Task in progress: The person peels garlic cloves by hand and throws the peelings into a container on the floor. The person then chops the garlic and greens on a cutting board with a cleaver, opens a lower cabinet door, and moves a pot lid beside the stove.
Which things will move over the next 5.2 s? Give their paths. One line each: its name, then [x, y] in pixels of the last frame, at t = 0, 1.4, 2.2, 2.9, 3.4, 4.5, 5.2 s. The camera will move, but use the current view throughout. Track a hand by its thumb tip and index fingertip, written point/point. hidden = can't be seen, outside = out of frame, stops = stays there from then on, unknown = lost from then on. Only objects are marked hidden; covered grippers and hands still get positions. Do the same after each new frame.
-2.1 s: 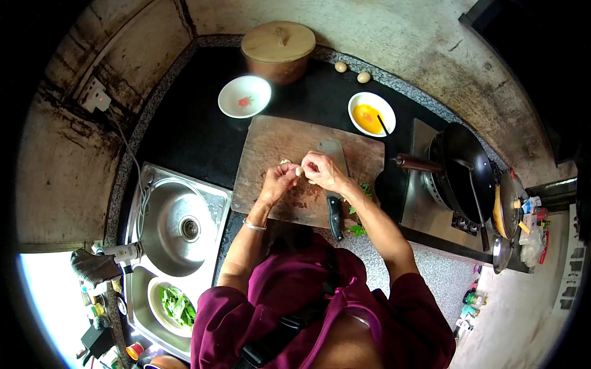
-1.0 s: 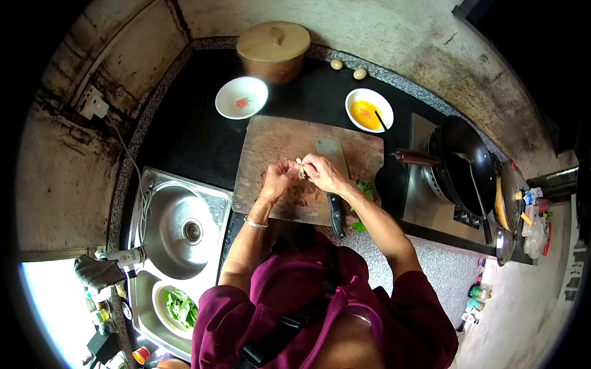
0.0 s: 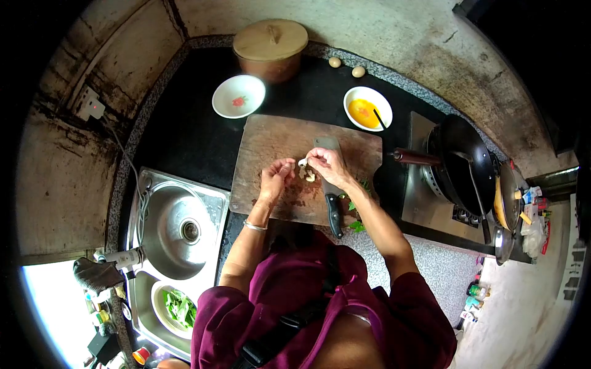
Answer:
small garlic clove: [303, 162] [291, 168] [296, 167] [301, 162] [306, 162] [308, 159] [298, 161]
left hand: [290, 164]/[294, 163] [279, 174]/[285, 175] [292, 169]/[294, 168] [294, 163]/[297, 168] [299, 162]/[303, 170] [298, 165]/[300, 163] [295, 165]/[294, 166]
right hand: [308, 160]/[307, 163] [293, 164]/[294, 164] [301, 164]/[300, 167] [305, 161]/[306, 162] [308, 162]/[307, 163] [313, 155]/[311, 156] [300, 160]/[300, 162]

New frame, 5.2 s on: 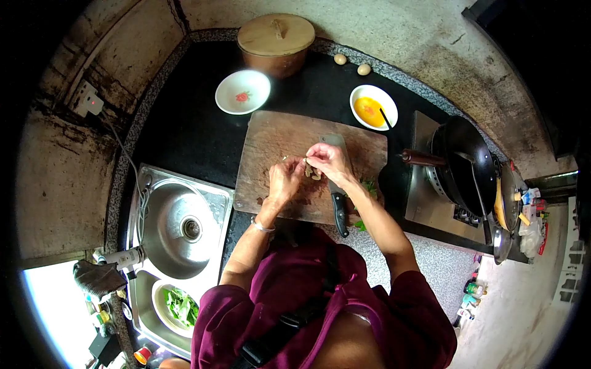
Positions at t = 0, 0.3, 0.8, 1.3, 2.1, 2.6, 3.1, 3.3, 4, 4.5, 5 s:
plump garlic clove: [286, 159] [286, 159] [286, 159] [287, 162] [287, 167] [291, 168] [291, 171] [290, 166] [293, 166] stops
left hand: [302, 163]/[302, 164] [300, 164]/[299, 166] [282, 168]/[286, 170] [263, 179]/[269, 179] [282, 166]/[285, 163] [284, 167]/[289, 165] [292, 171]/[295, 167] [291, 170]/[291, 164] [291, 170]/[288, 167] [291, 170]/[289, 167] [293, 170]/[293, 165]
right hand: [308, 159]/[308, 160] [304, 162]/[304, 161] [309, 164]/[308, 163] [291, 163]/[288, 157] [289, 166]/[289, 164] [292, 165]/[293, 164] [295, 166]/[294, 166] [296, 160]/[294, 162] [295, 163]/[296, 167] [296, 167]/[295, 167] [300, 166]/[299, 167]

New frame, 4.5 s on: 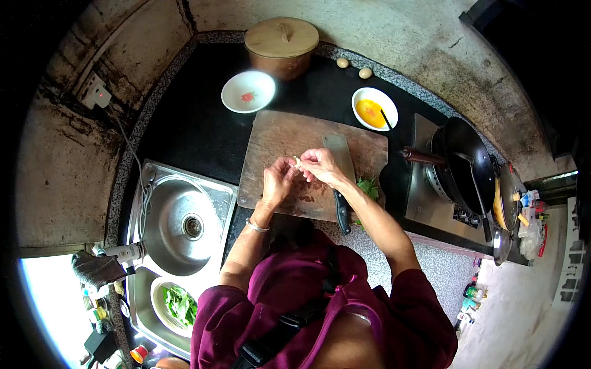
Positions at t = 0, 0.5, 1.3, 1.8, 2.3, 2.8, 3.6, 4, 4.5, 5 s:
plump garlic clove: [297, 162] [299, 161] [303, 163] [305, 163] [303, 165] [310, 165] [306, 170] [304, 170] [298, 162] [296, 158]
left hand: [295, 166]/[293, 163] [297, 167]/[298, 162] [297, 164]/[297, 163] [300, 165]/[301, 165] [302, 164]/[304, 167] [304, 165]/[306, 168] [304, 167]/[305, 170] [299, 167]/[301, 170] [294, 164]/[297, 166] [292, 159]/[295, 160]
right hand: [300, 163]/[299, 164] [304, 162]/[303, 163] [309, 161]/[310, 162] [311, 161]/[308, 158] [309, 166]/[308, 162] [316, 155]/[314, 158] [308, 169]/[310, 169] [306, 166]/[308, 165] [304, 152]/[307, 152] [300, 159]/[294, 153]

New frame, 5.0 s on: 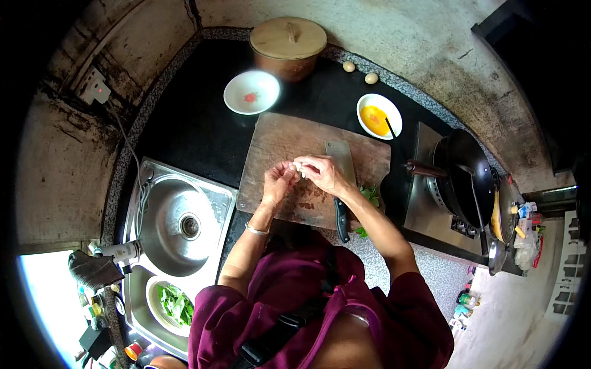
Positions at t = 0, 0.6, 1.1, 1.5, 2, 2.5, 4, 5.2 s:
plump garlic clove: [298, 166] [298, 170] [301, 167] [300, 166] [297, 168] [296, 170] [311, 171] hidden
bunch of garlic peelings: hidden hidden hidden hidden hidden hidden [275, 188] [270, 204]
left hand: [294, 166]/[297, 167] [294, 170]/[296, 172] [292, 169]/[294, 168] [297, 172]/[299, 166] [296, 169]/[297, 167] [296, 168]/[300, 170] [280, 189]/[280, 166] [250, 217]/[262, 211]
right hand: [302, 167]/[297, 160] [302, 170]/[304, 167] [305, 164]/[308, 166] [304, 162]/[307, 165] [302, 169]/[305, 168] [302, 173]/[301, 167] [312, 168]/[311, 169] [273, 236]/[271, 239]

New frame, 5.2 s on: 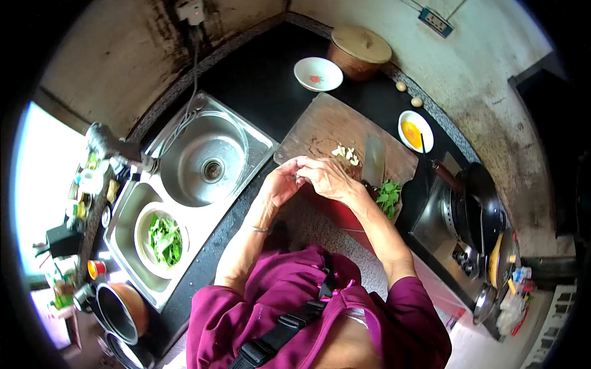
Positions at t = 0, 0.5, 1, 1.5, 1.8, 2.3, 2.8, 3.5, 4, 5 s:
bunch of garlic peelings: [297, 175] [287, 220] [256, 277] [257, 361] stops
left hand: [290, 159]/[304, 158] [289, 230]/[294, 221] [234, 314]/[239, 311] outside outside outside outside outside outside outside
right hand: [308, 176]/[306, 179] [308, 241]/[298, 243] [253, 312]/[243, 320] outside outside outside outside outside outside outside

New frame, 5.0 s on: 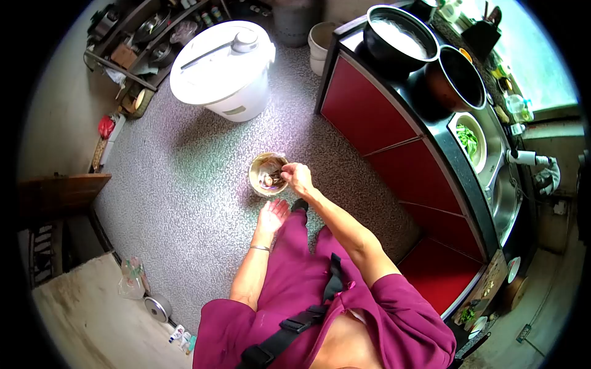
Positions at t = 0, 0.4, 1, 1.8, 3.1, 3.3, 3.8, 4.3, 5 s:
cleaver with black handle: [480, 304] [480, 304] [480, 304] [482, 307] [492, 308] [491, 306] [495, 302] [496, 298] [494, 296]
left hand: [268, 200]/[278, 199] [266, 184]/[267, 184] [438, 228]/[438, 220] [488, 287]/[497, 278] [486, 297]/[492, 296] [489, 298]/[494, 298] [489, 294]/[491, 294] stops
right hand: [284, 174]/[284, 169] [290, 178]/[284, 168] [445, 248]/[446, 239] [478, 299]/[482, 305] [487, 310]/[486, 312] [486, 308]/[485, 310] [491, 305]/[490, 307] [491, 302]/[490, 304] [489, 300]/[488, 302]

